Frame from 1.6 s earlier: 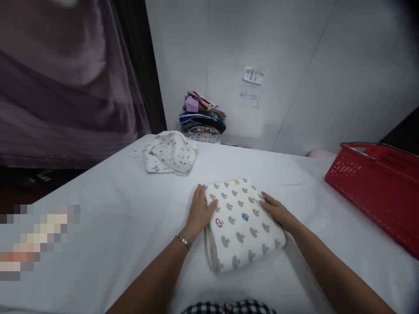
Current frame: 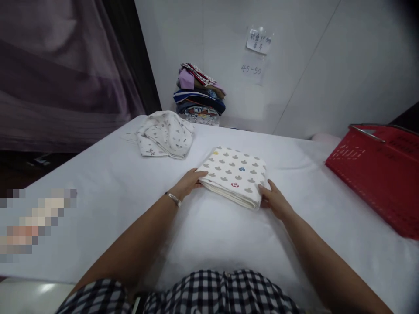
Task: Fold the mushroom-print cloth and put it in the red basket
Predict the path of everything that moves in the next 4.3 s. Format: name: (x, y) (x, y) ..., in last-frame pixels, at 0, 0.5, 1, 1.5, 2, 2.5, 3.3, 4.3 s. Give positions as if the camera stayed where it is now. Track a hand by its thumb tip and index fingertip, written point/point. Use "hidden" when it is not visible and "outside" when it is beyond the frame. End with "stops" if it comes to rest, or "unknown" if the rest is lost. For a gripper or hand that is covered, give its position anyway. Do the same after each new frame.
white mushroom-print cloth: (234, 175) (237, 180) (238, 178) (238, 178) (236, 178) (237, 179) (238, 184) (235, 182)
left hand: (209, 173)/(207, 170) (212, 187)/(207, 180) (209, 194)/(214, 187) (207, 187)/(215, 186) (202, 194)/(212, 189) (227, 185)/(222, 170) (234, 167)/(227, 156) (219, 163)/(214, 167)
right hand: (258, 183)/(269, 179) (263, 192)/(274, 180) (253, 206)/(249, 195) (253, 206)/(247, 197) (252, 207)/(245, 199) (250, 206)/(245, 193) (246, 177)/(250, 168) (259, 171)/(254, 174)

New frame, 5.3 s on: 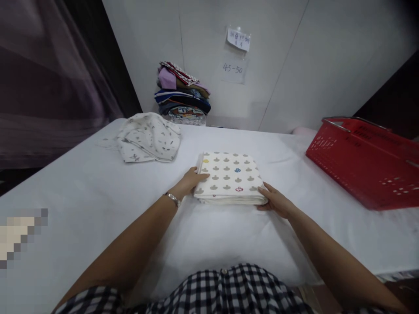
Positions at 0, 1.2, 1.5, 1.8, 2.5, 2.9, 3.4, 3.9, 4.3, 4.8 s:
white mushroom-print cloth: (230, 177) (233, 179) (232, 181) (233, 181) (236, 187) (242, 213) (228, 153) (222, 195) (221, 196) (220, 197)
left hand: (211, 175)/(199, 167) (212, 183)/(201, 171) (211, 178)/(200, 170) (213, 166)/(201, 164) (207, 174)/(211, 171) (197, 205)/(208, 183) (192, 152)/(182, 133) (189, 212)/(199, 210) (183, 223)/(194, 212) (193, 219)/(194, 212)

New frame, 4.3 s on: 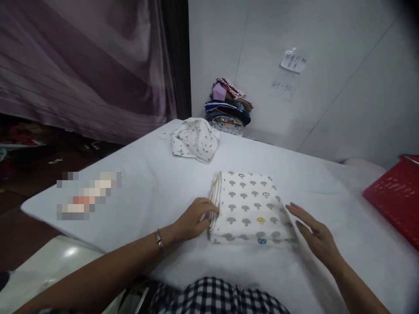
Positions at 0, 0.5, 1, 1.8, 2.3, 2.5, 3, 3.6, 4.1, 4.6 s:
white mushroom-print cloth: (249, 208) (247, 209) (244, 213) (241, 213) (240, 212) (239, 212) (239, 212) (242, 209) stops
left hand: (209, 220)/(220, 214) (218, 221)/(219, 215) (224, 199)/(218, 201) (217, 208)/(216, 210) (218, 208)/(215, 212) (218, 209)/(213, 214) (220, 208)/(210, 213) (217, 214)/(207, 224) (218, 242)/(207, 249) (222, 245)/(226, 240)
right hand: (296, 225)/(286, 211) (262, 246)/(254, 223) (233, 196)/(231, 184) (225, 188)/(224, 177) (224, 181)/(222, 178) (222, 181)/(220, 179) (225, 188)/(223, 186) (228, 239)/(224, 225) (227, 237)/(219, 233) (226, 245)/(213, 231)

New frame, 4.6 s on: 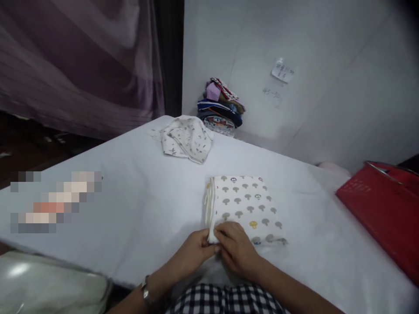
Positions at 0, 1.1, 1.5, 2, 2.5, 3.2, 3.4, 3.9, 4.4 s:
left hand: (221, 248)/(225, 243) (215, 217)/(208, 215) (221, 214)/(210, 219) (216, 216)/(209, 220) (212, 213)/(206, 220) (212, 200)/(207, 208) (220, 194)/(210, 201) (216, 192)/(208, 199) (213, 189)/(207, 187)
right hand: (224, 248)/(212, 234) (271, 217)/(269, 206) (279, 215)/(275, 207) (278, 215)/(275, 208) (277, 215)/(274, 209) (277, 216)/(273, 208) (277, 214)/(273, 209) (277, 213)/(273, 209) (245, 193)/(246, 178)

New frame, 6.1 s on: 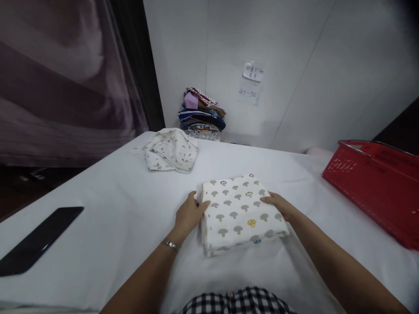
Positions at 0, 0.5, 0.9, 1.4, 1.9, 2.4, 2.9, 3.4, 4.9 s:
white mushroom-print cloth: (241, 212) (252, 212) (258, 212) (258, 214) (257, 214) (258, 215) (261, 215) (246, 210) (223, 215)
left hand: (207, 201)/(195, 192) (217, 214)/(202, 200) (221, 216)/(204, 203) (229, 211)/(208, 202) (230, 214)/(215, 199) (232, 209)/(219, 201) (230, 210)/(220, 194) (217, 201)/(204, 189) (190, 184)/(188, 176)
right hand: (261, 201)/(257, 196) (270, 200)/(264, 195) (275, 203)/(271, 199) (277, 205)/(272, 202) (277, 205)/(272, 201) (278, 206)/(272, 201) (278, 205)/(273, 200) (266, 205)/(264, 201) (241, 184)/(240, 186)

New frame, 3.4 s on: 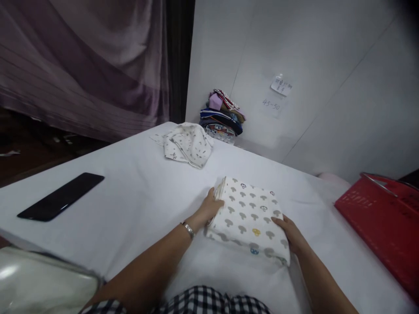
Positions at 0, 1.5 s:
white mushroom-print cloth: (249, 219) (226, 217)
left hand: (223, 202)/(212, 187) (202, 179)/(200, 171)
right hand: (271, 219)/(269, 215) (250, 192)/(248, 193)

